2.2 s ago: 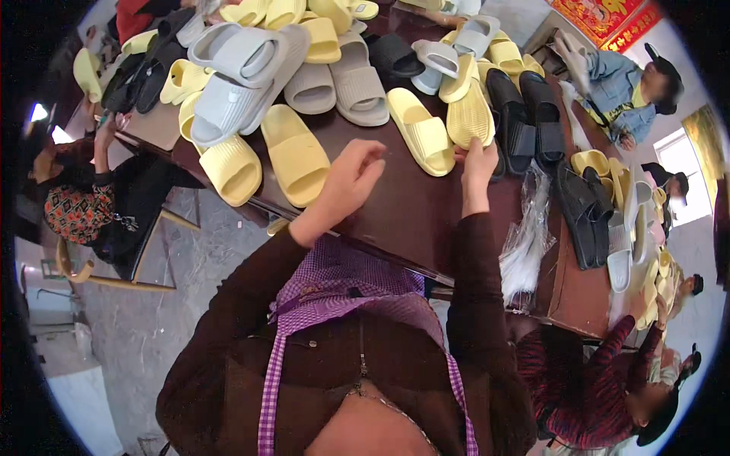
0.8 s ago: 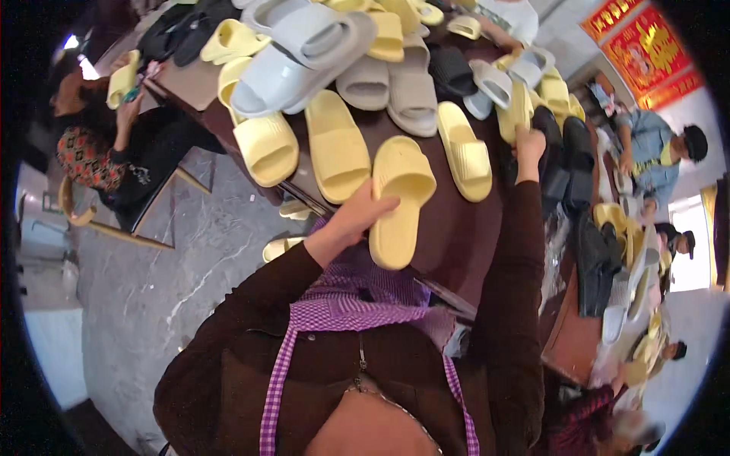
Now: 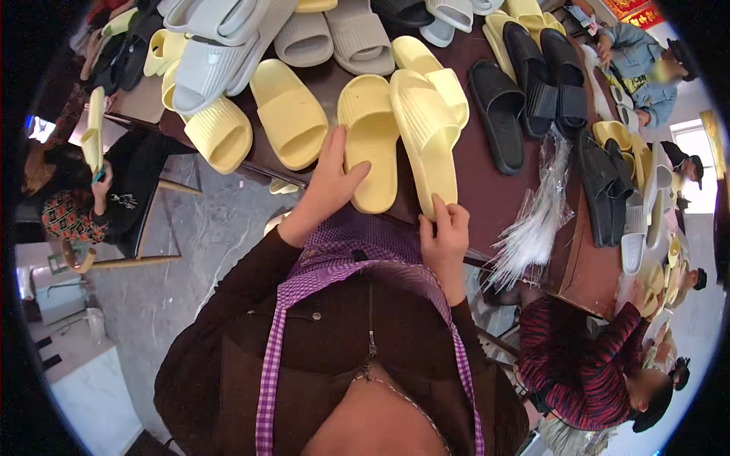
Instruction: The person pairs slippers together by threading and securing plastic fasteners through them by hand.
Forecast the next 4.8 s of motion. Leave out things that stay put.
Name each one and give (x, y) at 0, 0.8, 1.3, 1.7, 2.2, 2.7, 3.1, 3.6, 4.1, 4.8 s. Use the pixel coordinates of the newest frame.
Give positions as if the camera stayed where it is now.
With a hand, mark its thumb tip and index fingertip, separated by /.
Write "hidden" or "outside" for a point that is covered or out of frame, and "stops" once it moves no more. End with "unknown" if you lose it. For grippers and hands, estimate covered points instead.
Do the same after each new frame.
thin clear plastic fastener: hidden hidden hidden hidden hidden hidden (566, 239) hidden hidden (486, 208)
left hand: (366, 165)/(349, 131) (376, 185)/(382, 158) (385, 209)/(388, 190) (384, 212)/(388, 193) (387, 215)/(391, 198) (394, 217)/(399, 200) (414, 227)/(422, 210) (411, 239)/(421, 225) (463, 226)/(470, 211) (466, 209)/(466, 210)
right hand: (428, 217)/(438, 198) (537, 246)/(543, 239) (522, 213)/(522, 196) (530, 216)/(529, 204) (532, 223)/(530, 211) (536, 221)/(534, 215) (608, 212)/(603, 210) (649, 195)/(642, 194) (578, 225)/(579, 220) (504, 215)/(525, 186)

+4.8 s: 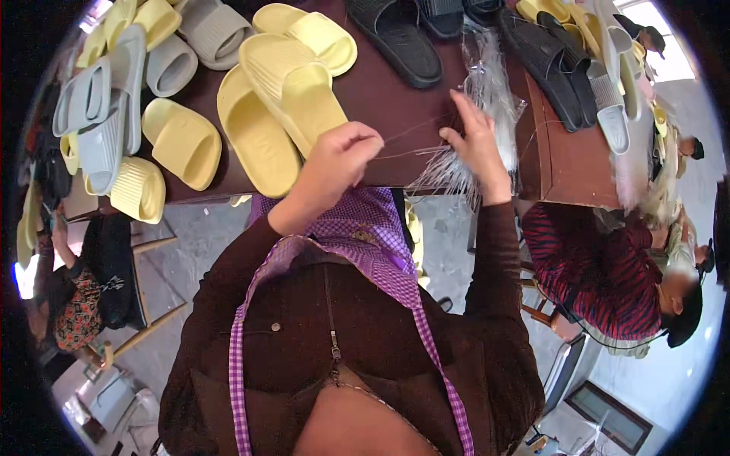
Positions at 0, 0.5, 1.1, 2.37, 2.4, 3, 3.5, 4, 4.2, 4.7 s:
yellow slipper: (294, 93) (294, 93) (294, 93) (294, 93) (294, 93) (294, 93) (294, 93) (305, 103) (305, 99) (306, 96)
thin clear plastic fastener: (405, 133) (360, 150) (297, 177) (324, 169) (324, 167) (325, 162) (324, 149) (316, 149) (315, 134) (314, 99)
left hand: (380, 144)/(383, 145) (236, 146)/(243, 148) (269, 166)/(276, 170) (320, 206)/(323, 197) (323, 204)/(325, 197) (273, 168)/(285, 165) (279, 160)/(295, 161) (288, 150)/(303, 151) (297, 125)/(311, 132) (292, 106)/(305, 111)
right hand: (445, 132)/(454, 92) (471, 129)/(471, 96) (326, 146)/(305, 136) (331, 156)/(317, 148) (331, 157)/(319, 151) (354, 147)/(349, 146) (345, 114)/(340, 113) (327, 89)/(318, 87) (324, 91)/(318, 88) (340, 76)/(325, 70)

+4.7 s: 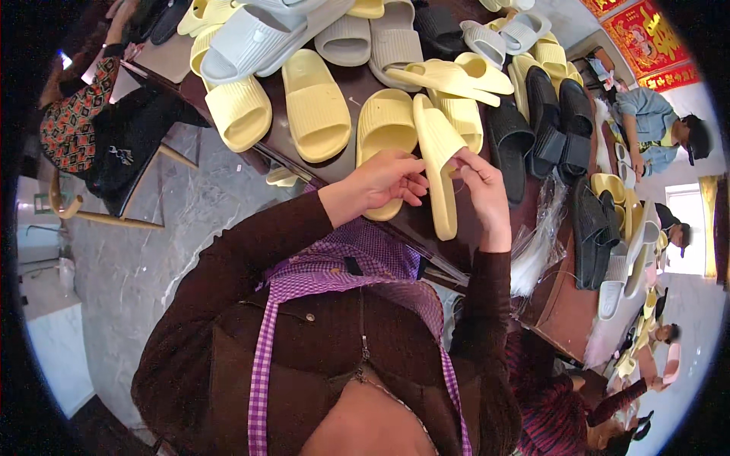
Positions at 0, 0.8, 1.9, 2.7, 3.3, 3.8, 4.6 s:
yellow slipper: (440, 163) (450, 207) (446, 220) (443, 217) (443, 211) stops
thin clear plastic fastener: (438, 166) (456, 211) (454, 243) (430, 214) (431, 202) (442, 213) (432, 178)
left hand: (424, 161)/(425, 170) (442, 218)/(430, 222) (442, 234)/(431, 240) (410, 212)/(415, 217) (415, 191)/(420, 204) (422, 195)/(431, 204) (423, 174)/(431, 179)
right hand: (466, 164)/(458, 152) (469, 207)/(470, 195) (475, 256)/(479, 254) (456, 219)/(459, 218) (448, 208)/(449, 204) (463, 223)/(461, 213) (453, 206)/(452, 201)

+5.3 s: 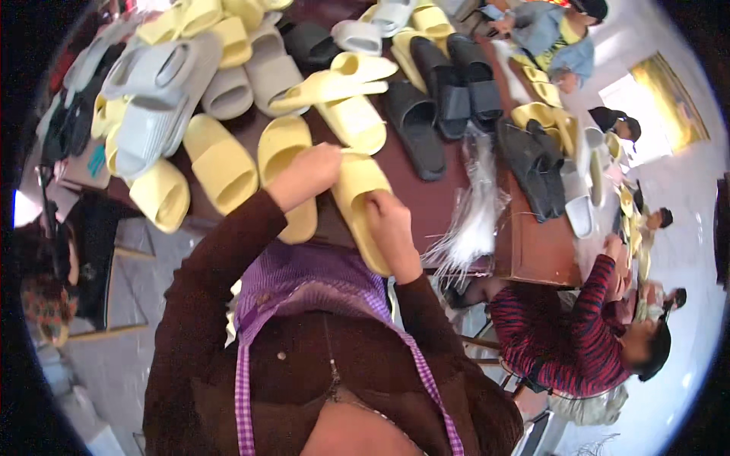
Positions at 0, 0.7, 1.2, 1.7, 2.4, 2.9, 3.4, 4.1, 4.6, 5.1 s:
yellow slipper: (286, 171) (286, 171) (286, 171) (286, 171) (293, 174) (299, 182) (298, 184) (299, 199) stops
yellow slipper: (365, 207) (370, 211) (368, 208) (352, 213) (340, 214) stops
thin clear plastic fastener: (342, 164) (339, 146) (345, 181) (335, 178) (314, 140) (313, 130) (318, 127) (344, 132) stops
left hand: (334, 163)/(332, 163) (334, 142)/(332, 136) (321, 198)/(333, 201) (307, 209)/(317, 208) (305, 159)/(308, 160) (318, 166)/(319, 170) (313, 166)/(318, 167) (343, 125)/(344, 125) stops
right hand: (376, 201)/(377, 197) (346, 152)/(343, 147) (357, 144)/(353, 145) (346, 135)/(343, 138) (318, 117)/(314, 115) (317, 124)/(314, 128) (321, 121)/(317, 121) (349, 138)/(341, 135) (354, 129)/(347, 126) (350, 135)/(349, 135)

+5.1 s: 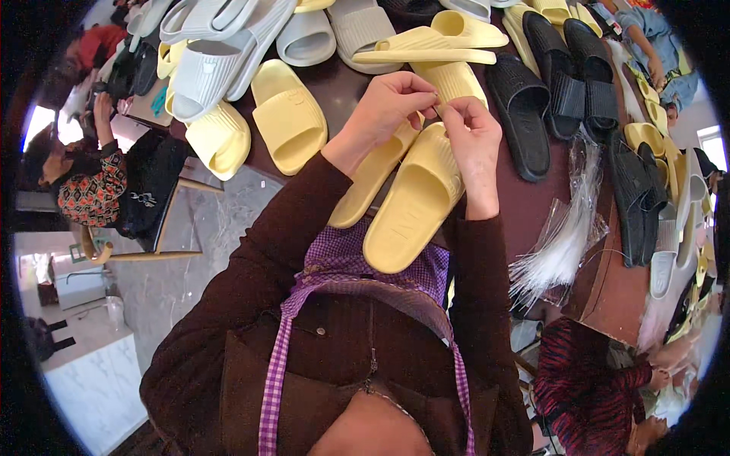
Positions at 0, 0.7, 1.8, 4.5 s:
yellow slipper: (415, 197) (415, 197) (415, 197) (369, 192)
left hand: (433, 96)/(435, 94) (434, 99)/(440, 103) (432, 107)/(432, 110) unknown
right hand: (445, 107)/(443, 107) (449, 108)/(448, 101) (444, 111)/(446, 112) (432, 230)/(431, 215)

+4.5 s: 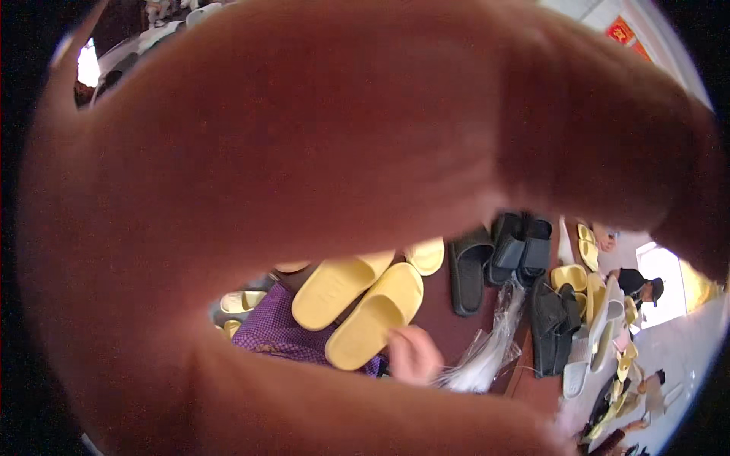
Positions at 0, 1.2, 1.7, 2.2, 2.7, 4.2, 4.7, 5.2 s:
yellow slipper: (340, 285) (553, 357) (541, 366) stops
yellow slipper: (374, 316) (575, 364) (567, 368) stops
yellow slipper: (407, 199) (407, 199) (407, 199) (407, 199) (407, 199) (352, 270) (356, 266) (323, 242)
yellow slipper: (445, 188) (445, 188) (445, 188) (445, 188) (445, 188) (415, 283) (421, 296) (454, 325)
right hand: (394, 342)/(396, 332) (561, 366)/(564, 364) (509, 361)/(497, 371) outside (457, 439)/(429, 427) (441, 305)/(432, 293) (447, 323)/(436, 315) (497, 352)/(495, 342)

